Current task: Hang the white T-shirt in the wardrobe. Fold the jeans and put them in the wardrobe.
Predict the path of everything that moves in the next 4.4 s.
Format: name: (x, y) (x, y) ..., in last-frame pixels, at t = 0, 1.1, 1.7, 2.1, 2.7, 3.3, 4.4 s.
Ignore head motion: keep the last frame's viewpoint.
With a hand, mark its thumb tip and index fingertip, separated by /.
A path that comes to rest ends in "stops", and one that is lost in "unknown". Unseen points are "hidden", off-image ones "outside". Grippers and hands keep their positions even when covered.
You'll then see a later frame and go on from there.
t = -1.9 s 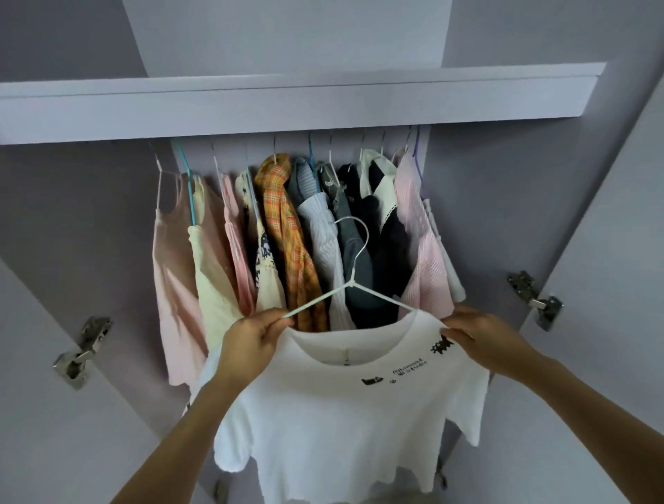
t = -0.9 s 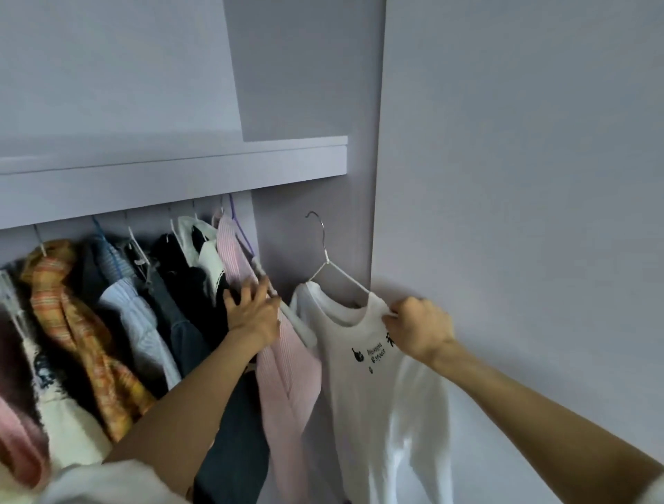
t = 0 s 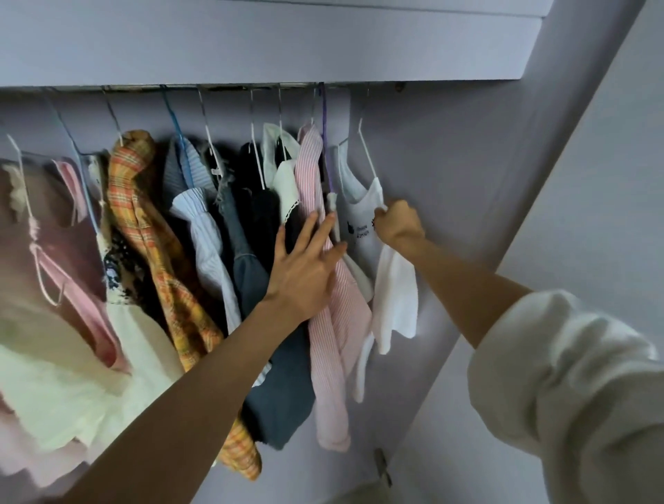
white T-shirt on a hanger: (382, 260) outside hidden hidden hidden hidden hidden
right hand: (380, 209)/(387, 214) outside unknown

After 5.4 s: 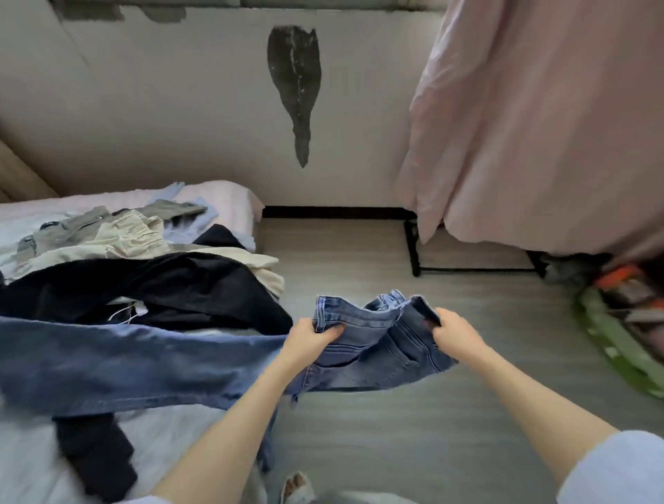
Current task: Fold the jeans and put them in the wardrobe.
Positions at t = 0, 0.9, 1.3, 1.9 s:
blue jeans: (322, 358) (628, 364) outside (614, 402)
left hand: (341, 328)/(334, 337) (605, 304)/(615, 302) (647, 305)/outside (565, 303)/(545, 286)
right hand: (437, 328)/(432, 328) (636, 283)/(611, 291) outside/(627, 275) (656, 312)/(658, 294)

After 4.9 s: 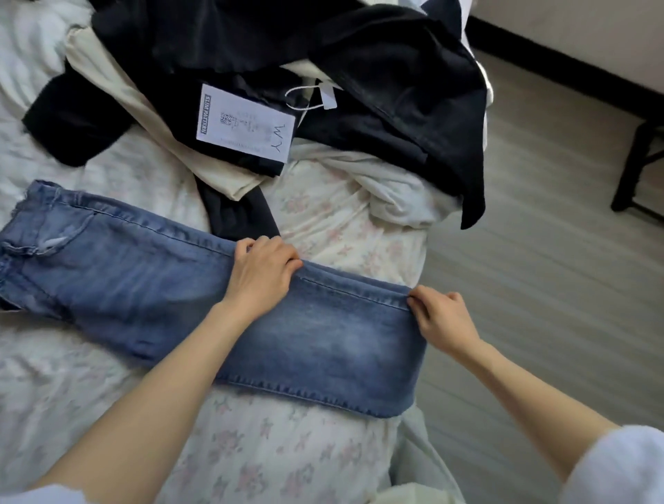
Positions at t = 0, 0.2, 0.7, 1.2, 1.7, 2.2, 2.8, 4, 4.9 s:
blue jeans: (223, 307) (218, 301) (201, 297) (190, 303) (156, 281) (117, 261) (216, 308) (254, 307) (76, 310)
left hand: (294, 256)/(291, 258) (293, 267)/(291, 242) (248, 257)/(232, 229) (121, 265)/(77, 248) (73, 261)/outside (16, 241)/outside (179, 342)/(192, 321) (173, 311)/(152, 311) outside
right hand: (416, 299)/(412, 305) (405, 297)/(405, 272) (393, 281)/(389, 275) (203, 265)/(195, 226) (97, 239)/(75, 208) (54, 205)/outside (239, 267)/(208, 268) (196, 268)/(166, 245) outside

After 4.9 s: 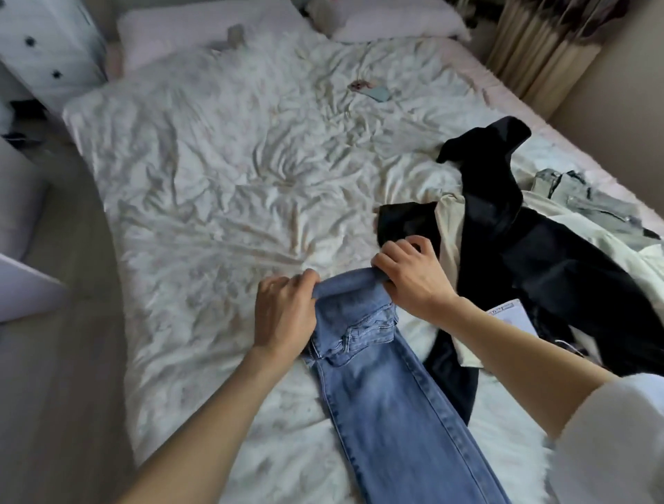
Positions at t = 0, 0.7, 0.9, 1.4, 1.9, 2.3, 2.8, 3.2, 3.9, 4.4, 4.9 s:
blue jeans: (384, 385) (419, 483) (419, 478) (421, 476) (373, 384) (355, 360) (349, 374) (354, 379) (315, 373) (321, 366) (214, 317)
left hand: (305, 300)/(310, 288) (381, 462)/(380, 419) (350, 385)/(324, 354) (370, 403)/(360, 376) (322, 295)/(308, 266) (334, 435)/(344, 384) (333, 377)/(319, 343) (340, 337)/(321, 300) (261, 336)/(231, 324) (288, 344)/(260, 316) (139, 329)/(50, 281)
right hand: (389, 280)/(379, 265) (446, 466)/(428, 434) (419, 423)/(405, 403) (400, 374)/(380, 342) (378, 266)/(369, 243) (431, 390)/(411, 353) (384, 399)/(385, 364) (388, 369)/(412, 342) (380, 345)/(399, 339) (366, 354)/(390, 327) (262, 314)/(280, 249)

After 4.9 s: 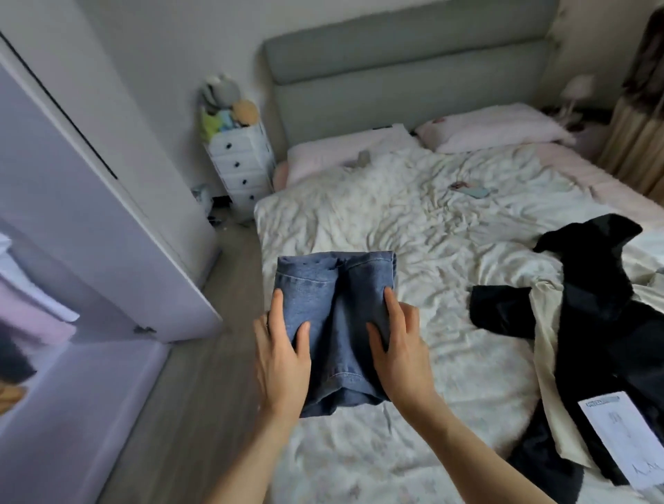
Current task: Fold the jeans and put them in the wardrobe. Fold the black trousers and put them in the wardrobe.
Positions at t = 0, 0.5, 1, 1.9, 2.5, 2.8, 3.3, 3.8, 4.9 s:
blue jeans: (335, 330) outside outside outside outside outside outside outside hidden
left hand: (306, 321)/(277, 288) outside unknown
right hand: (370, 326)/(384, 288) outside outside outside outside outside unknown

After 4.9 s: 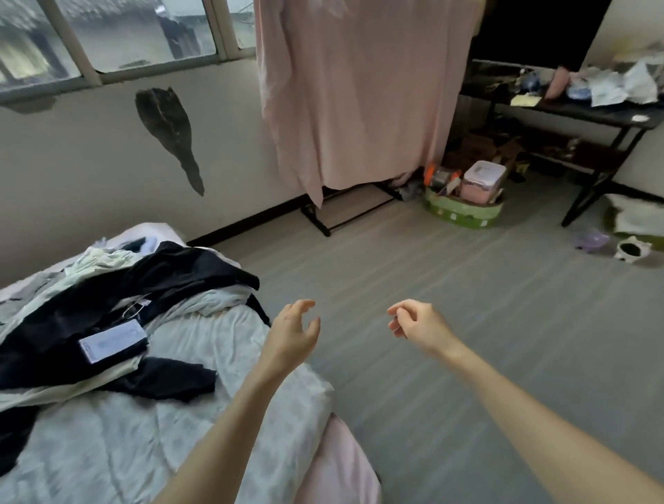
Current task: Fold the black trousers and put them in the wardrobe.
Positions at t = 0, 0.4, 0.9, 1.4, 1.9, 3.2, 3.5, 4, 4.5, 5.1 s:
black trousers with a paper tag: (119, 301) (119, 301) (119, 301) (119, 301) (105, 307) (96, 258) (114, 289) (130, 314) (132, 296) (169, 179)
left hand: (316, 316)/(313, 300) (253, 284)/(248, 277) (191, 243)/(186, 240) (93, 313)/(55, 328) (52, 319)/(51, 321) outside (84, 310)/(75, 330) (144, 326)/(119, 358) (102, 321)/(104, 328) (136, 106)/(139, 112)
right hand: (398, 312)/(386, 317) (327, 256)/(316, 264) (247, 222)/(239, 228) (143, 264)/(132, 268) (111, 301)/(73, 285) (70, 183)/(54, 176) (85, 258)/(71, 259) (73, 334)/(40, 336) (88, 270)/(90, 273) (187, 96)/(189, 101)

